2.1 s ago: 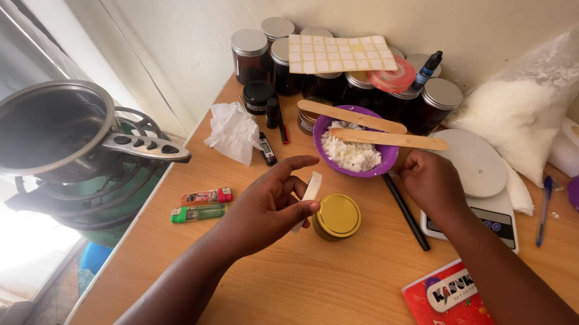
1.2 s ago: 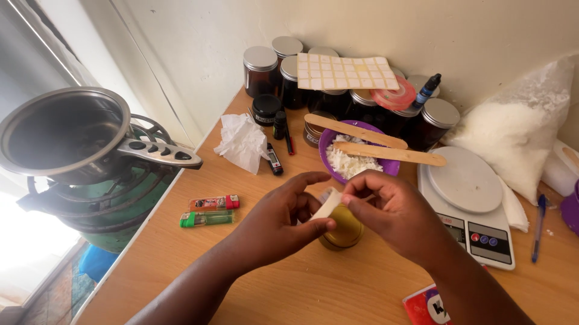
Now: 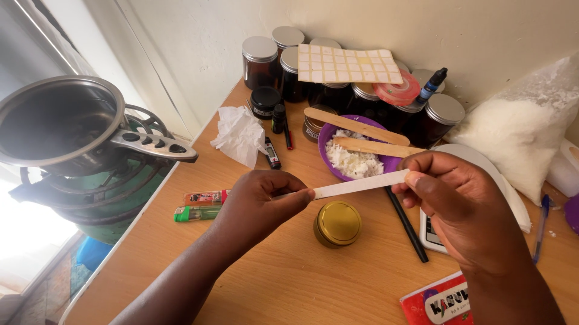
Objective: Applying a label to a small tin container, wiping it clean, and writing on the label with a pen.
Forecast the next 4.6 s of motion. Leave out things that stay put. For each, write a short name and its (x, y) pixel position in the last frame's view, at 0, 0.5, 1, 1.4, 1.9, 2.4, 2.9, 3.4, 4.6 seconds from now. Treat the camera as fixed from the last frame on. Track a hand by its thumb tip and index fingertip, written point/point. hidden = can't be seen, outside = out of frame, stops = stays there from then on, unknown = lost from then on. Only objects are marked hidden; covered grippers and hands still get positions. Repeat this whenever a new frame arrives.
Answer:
roll of masking tape: (291, 196) (296, 202) (299, 200) (302, 194) (301, 200) (324, 235) (321, 229) (321, 230) (296, 178)
strip of masking tape: (360, 184) (380, 178) (381, 174) (380, 175) (369, 186) (377, 221) (370, 225) hidden (365, 168)
left hand: (313, 192)/(309, 206) (320, 200)/(332, 198) (317, 198)/(326, 207) (314, 192)/(311, 176) (307, 196)/(316, 150) (320, 232)/(339, 162) (318, 227)/(338, 165) (321, 232)/(335, 172) (305, 186)/(298, 138)
right hand: (412, 177)/(406, 184) (430, 164)/(422, 163) (438, 159)/(429, 159) (434, 164)/(425, 167) (422, 176)/(413, 182) (398, 208)/(408, 218) (395, 223)/(397, 230) (345, 254)/(349, 250) (413, 161)/(410, 164)

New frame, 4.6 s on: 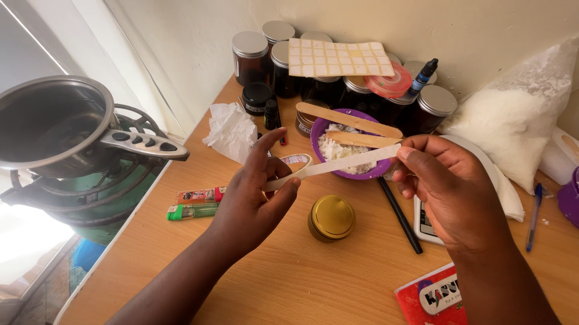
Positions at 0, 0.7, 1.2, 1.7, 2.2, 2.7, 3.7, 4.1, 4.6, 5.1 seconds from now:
roll of masking tape: (286, 172) (273, 161) (280, 163) (292, 170) (294, 178) (293, 181) (298, 186) (299, 185) (296, 185) (301, 175)
strip of masking tape: (355, 160) (349, 156) (330, 203) (337, 238) (331, 221) (325, 205) (360, 251) (334, 243) (336, 254) (320, 239)
left hand: (295, 180)/(287, 132) (288, 180)/(285, 142) (303, 192)/(311, 170) (314, 205)/(322, 178) (316, 207)/(322, 178) (312, 209)/(317, 177) (317, 214)/(320, 184) (321, 213)/(323, 185) (315, 208)/(317, 177) (302, 195)/(315, 180)
right hand: (403, 152)/(400, 155) (416, 142)/(398, 150) (379, 163)/(377, 165) (335, 195)/(332, 194) (338, 205)/(338, 208) (340, 209)/(339, 210) (338, 207)/(332, 196) (329, 212)/(331, 211) (323, 203)/(324, 208) (317, 198)/(319, 197)

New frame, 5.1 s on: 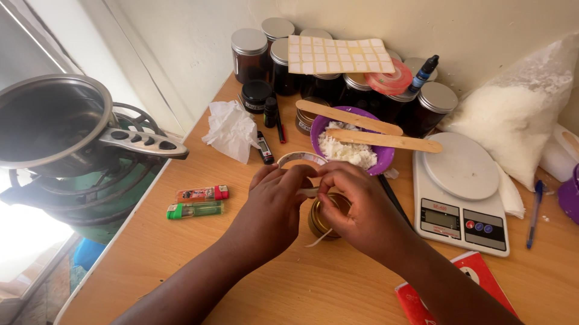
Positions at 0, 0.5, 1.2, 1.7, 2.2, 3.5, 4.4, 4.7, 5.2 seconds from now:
roll of masking tape: (302, 173) (302, 188) (304, 193) (301, 193) (300, 193) (292, 202) (280, 171) (273, 176) (269, 175)
strip of masking tape: (321, 237) (326, 239) (324, 240) (328, 252) (330, 244) (347, 249) (335, 241) (342, 219) (321, 222)
left hand: (304, 193)/(316, 178) (312, 199)/(306, 169) (309, 207)/(313, 170) (314, 205)/(313, 175) (310, 208)/(306, 174) (309, 204)/(298, 167) (283, 182)/(273, 154) (271, 205)/(282, 184) (309, 192)/(302, 163)
right hand: (319, 197)/(321, 196) (323, 200)/(323, 195) (324, 204)/(326, 201) (323, 206)/(324, 204) (320, 212)/(321, 210) (319, 206)/(317, 205) (330, 216)/(322, 207) (369, 171)/(333, 185) (354, 173)/(310, 188)

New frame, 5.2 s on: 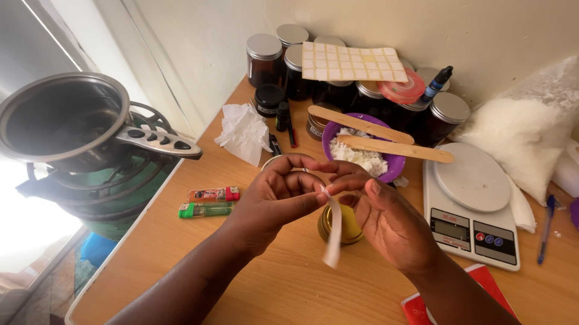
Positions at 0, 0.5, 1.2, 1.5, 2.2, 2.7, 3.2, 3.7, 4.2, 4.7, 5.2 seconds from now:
strip of masking tape: (336, 227) (330, 218) (309, 241) (313, 218) (295, 263) (279, 250) (270, 263) (286, 245) (282, 242) (279, 247) (279, 249)
left hand: (324, 197)/(317, 168) (324, 223)/(313, 184) (316, 198)/(304, 169) (325, 220)/(325, 188) (330, 218)/(307, 192) (323, 218)/(310, 188) (328, 227)/(314, 196) (325, 223)/(321, 206) (321, 218)/(315, 196) (322, 231)/(325, 205) (320, 235)/(330, 215)
right hand: (371, 181)/(327, 193) (348, 213)/(342, 208) (332, 218)/(336, 223) (335, 214)/(334, 221) (339, 217)/(343, 217) (335, 220)/(334, 218) (331, 227)/(335, 225) (334, 227)/(339, 227) (329, 228)/(332, 224) (329, 235)/(335, 234) (340, 240)/(342, 240)

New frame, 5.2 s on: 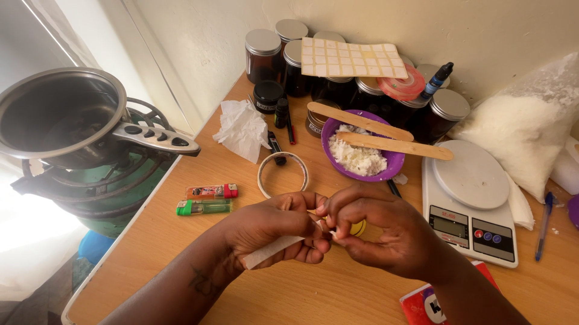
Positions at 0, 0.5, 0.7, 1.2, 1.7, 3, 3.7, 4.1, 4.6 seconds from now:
strip of masking tape: (276, 247) (273, 234) (274, 233) (277, 233) (278, 236) (309, 254) (331, 233) (375, 208) (352, 195)
small gold tin: (346, 222) (346, 222) (346, 222) (346, 222) (346, 222) (346, 222) (346, 222) (345, 222) (347, 210)
left hand: (318, 233)/(327, 213) (317, 204)/(307, 183) (318, 205)/(308, 182) (322, 204)/(312, 186) (323, 205)/(319, 189) (338, 235)/(339, 196) (329, 210)/(329, 180) (326, 238)/(347, 220) (320, 221)/(334, 193)
right hand: (338, 238)/(340, 238) (419, 182)/(419, 179) (416, 189)/(416, 193) (411, 182)/(404, 186) (405, 182)/(404, 186) (341, 232)/(336, 222) (363, 232)/(364, 231) (432, 212)/(425, 205) (385, 194)/(383, 191)

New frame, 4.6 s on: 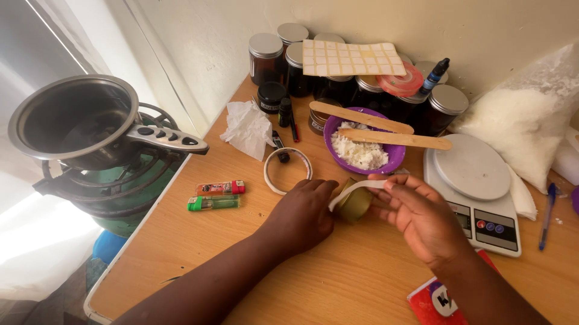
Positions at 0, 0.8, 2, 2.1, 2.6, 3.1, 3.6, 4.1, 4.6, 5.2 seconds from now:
strip of masking tape: (356, 186) (374, 192) (366, 193) (367, 196) (365, 203) (366, 202) (369, 207) (355, 202) (362, 207) (365, 193)
small gold tin: (351, 201) (347, 203) (359, 209) (359, 209) (359, 209) (351, 196) (345, 199) (336, 197) (346, 198) (348, 201)
left hand: (325, 212)/(338, 186) (332, 224)/(341, 189) (335, 200)/(330, 209) (339, 206)/(331, 213) (334, 209)/(322, 210) (336, 209)/(324, 210) (342, 223)/(338, 221) (326, 199)/(317, 202) (331, 212)/(320, 213) (329, 193)/(321, 195)
right hand: (387, 184)/(385, 181) (407, 184)/(404, 183) (405, 190)/(398, 187) (403, 191)/(398, 193) (397, 194)/(391, 195) (404, 194)/(399, 195) (402, 197)/(395, 200) (389, 202)/(385, 203) (398, 200)/(389, 201) (405, 194)/(399, 195)

